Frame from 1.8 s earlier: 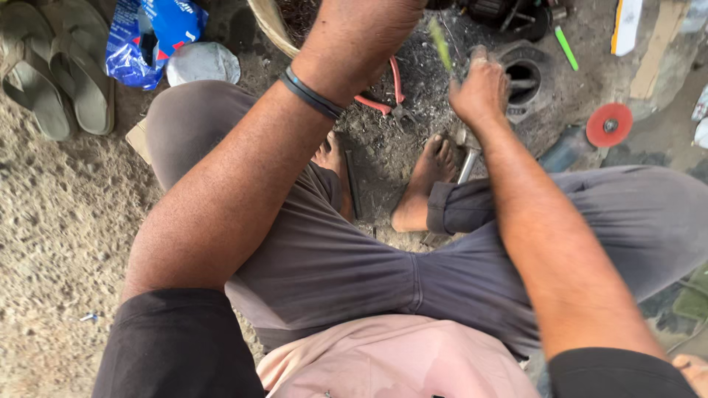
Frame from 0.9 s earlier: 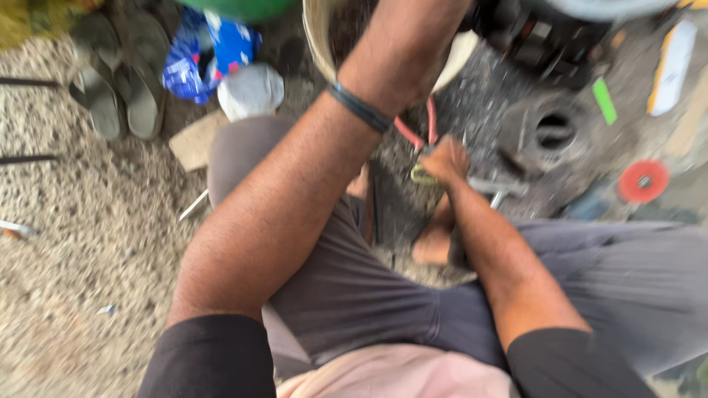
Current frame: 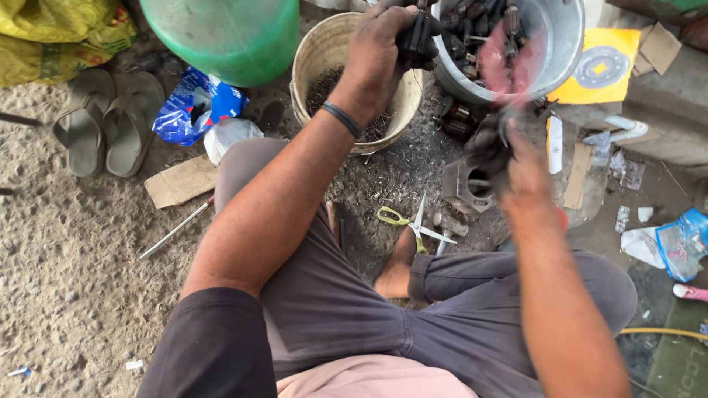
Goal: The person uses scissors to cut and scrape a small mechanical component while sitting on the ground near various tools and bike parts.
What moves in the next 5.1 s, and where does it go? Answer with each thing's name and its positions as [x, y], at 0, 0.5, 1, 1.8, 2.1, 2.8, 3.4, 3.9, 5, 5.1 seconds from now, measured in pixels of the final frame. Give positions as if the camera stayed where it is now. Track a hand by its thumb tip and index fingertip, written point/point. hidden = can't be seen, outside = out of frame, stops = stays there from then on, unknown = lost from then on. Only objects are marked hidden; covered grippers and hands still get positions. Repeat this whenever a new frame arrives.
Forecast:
red-handled pliers: [509, 77] [473, 141] [476, 140] [459, 160] [485, 148] [459, 189] [462, 165] stops
black motor armature with shaft: [418, 39] [427, 63] [431, 47] [387, 43] [389, 45] [393, 37] [396, 30] [439, 84] [422, 68] [428, 68]
left hand: [407, 10]/[422, 9] [428, 44]/[443, 30] [446, 52]/[445, 48] [377, 4]/[390, 13] [390, 1]/[400, 15] unknown
right hand: [508, 121]/[503, 126] [450, 182]/[448, 150] [465, 203]/[441, 171] [459, 216]/[448, 205] [484, 204]/[470, 169] [477, 230]/[471, 210] [443, 167]/[445, 156] [525, 116]/[517, 121] [453, 154]/[446, 147] [459, 149]/[452, 139]

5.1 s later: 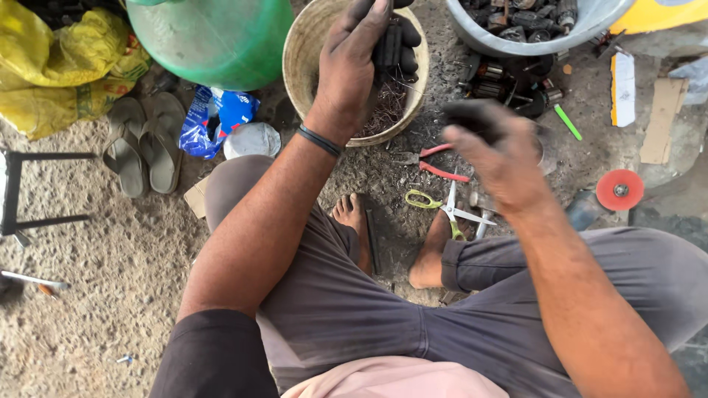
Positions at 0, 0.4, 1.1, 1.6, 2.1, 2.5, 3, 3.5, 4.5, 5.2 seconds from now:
black motor armature with shaft: [389, 46] [409, 58] [336, 10] [372, 49] [398, 60] [447, 106] [315, 18] [450, 97] [534, 75] [516, 57]
left hand: [377, 4]/[403, 0] [424, 31]/[436, 36] outside outside [399, 5]/[420, 12] [456, 96]/[444, 105] outside [460, 115]/[467, 83] [535, 103]/[552, 69] [515, 85]/[527, 51]
right hand: [443, 137]/[437, 123] [537, 89]/[522, 90] [460, 160]/[459, 152] [434, 146]/[423, 142] [473, 131]/[470, 138] [585, 103]/[583, 118] [500, 134]/[505, 138] [623, 76]/[630, 75] [420, 128]/[413, 114] [448, 103]/[448, 86]

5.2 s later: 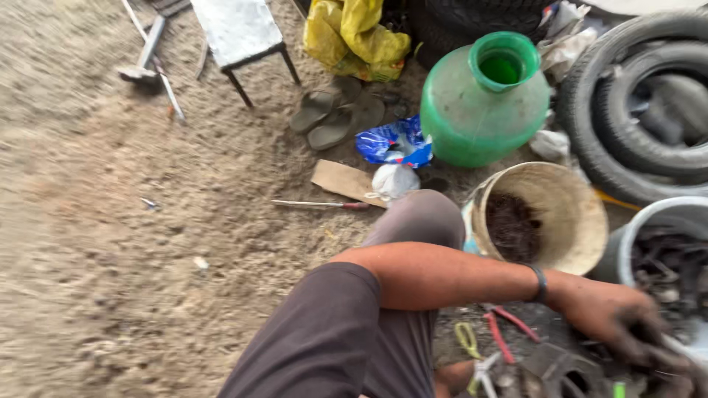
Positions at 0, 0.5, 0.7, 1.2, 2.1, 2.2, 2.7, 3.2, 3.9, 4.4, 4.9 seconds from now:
black motor armature with shaft: [653, 337] [660, 330] [644, 322] [611, 331] [623, 282] [628, 281] [663, 329] [666, 340] [663, 335] [653, 341] [651, 321]
left hand: [636, 352]/[662, 342] [652, 347]/[674, 345] [630, 334]/[650, 327] [606, 341]/[628, 336] [638, 274]/[679, 271] [641, 277]/[682, 271] [635, 335]/outside [639, 356]/outside [646, 346]/[687, 334] [640, 346]/[680, 341] [644, 340]/[669, 314]
right hand: [575, 311]/[581, 301] [575, 327]/[589, 319] [632, 359]/[636, 354] [635, 350]/[630, 351] [646, 336]/[620, 323] [624, 335]/[604, 328] [657, 355]/[650, 358] [660, 355]/[675, 355] [678, 369]/[681, 372] [661, 359]/[671, 366] [654, 363]/[654, 370]

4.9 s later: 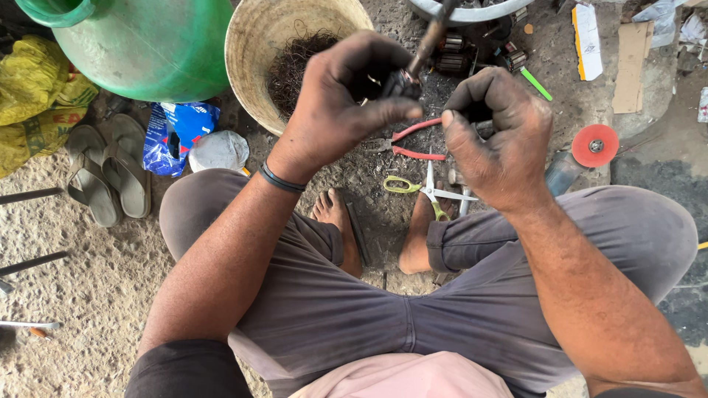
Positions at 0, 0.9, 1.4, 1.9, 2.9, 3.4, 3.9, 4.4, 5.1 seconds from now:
black motor armature with shaft: [403, 86] [399, 68] [400, 60] [409, 77] [388, 75] [399, 87] [424, 100] [406, 86] [398, 62]
left hand: [416, 111]/[406, 58] [394, 62]/[393, 34] [374, 44]/[399, 18] [409, 92]/[422, 44] [398, 54]/[399, 39] [405, 105]/[418, 41] [444, 123]/[436, 91] [422, 77]/[426, 54] [419, 72]/[406, 41]
right hand: [449, 112]/[455, 117] [413, 121]/[438, 87] [433, 117]/[430, 121] [519, 51]/[515, 60] [437, 124]/[447, 96] [480, 84]/[485, 85] [519, 66]/[514, 71] [449, 109]/[452, 96] [458, 82]/[467, 79]

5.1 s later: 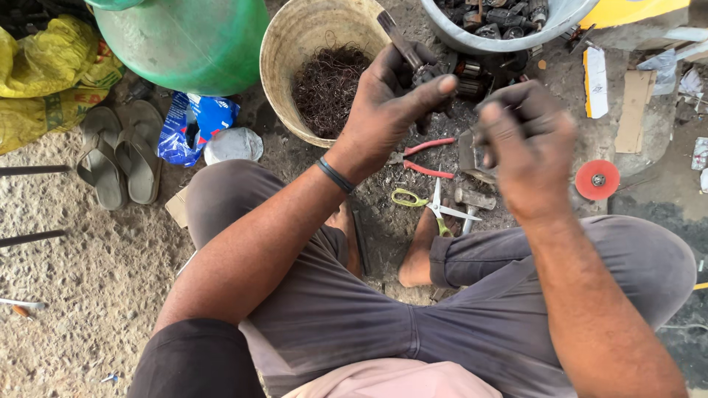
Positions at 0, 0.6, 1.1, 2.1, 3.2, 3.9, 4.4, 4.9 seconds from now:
green-handled scissors: [435, 207] [435, 207] [435, 207] [435, 207] [435, 207] [435, 207] [433, 205] [562, 91]
black motor armature with shaft: [429, 83] [422, 99] [384, 59] [375, 53] [435, 78] [418, 62] [405, 50] [412, 59]
left hand: [449, 94]/[438, 65] [449, 125]/[426, 105] [382, 21]/[394, 20] [372, 18]/[383, 30] [439, 108]/[446, 31] unknown
right hand: [484, 106]/[492, 105] [609, 73]/[595, 83] [443, 91]/[445, 72] [458, 129]/[469, 142] [437, 113]/[460, 89] [429, 175]/[445, 162] [436, 203]/[442, 194] [551, 85]/[560, 68]

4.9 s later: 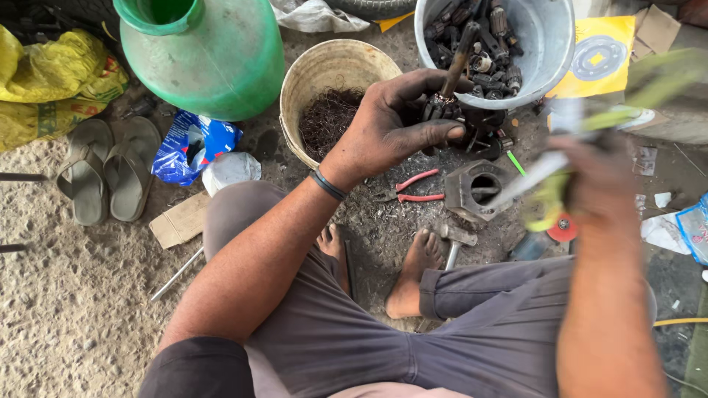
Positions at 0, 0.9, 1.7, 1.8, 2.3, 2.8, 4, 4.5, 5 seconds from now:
green-handled scissors: [575, 149] [706, 158] [657, 165] [650, 163] [638, 181] [665, 173] [644, 191] outside [659, 148]
black motor armature with shaft: [440, 111] [457, 144] [456, 148] [461, 149] [458, 146] [465, 152] [451, 145] [464, 144] [458, 140]
left hand: [457, 139]/[460, 87] [476, 169]/[484, 126] [473, 165]/[478, 133] [470, 164]/[476, 132] [471, 167]/[478, 124] [479, 172]/[491, 136] [465, 162]/[469, 124] [466, 155]/[479, 123] [473, 164]/[470, 116]
right hand: [543, 141]/[549, 128] [518, 176]/[528, 172] [495, 176]/[503, 173] [490, 175]/[494, 173] [475, 178]/[478, 168] [531, 177]/[534, 173] [473, 178]/[475, 175] [494, 175]/[497, 165] [531, 158]/[530, 152]

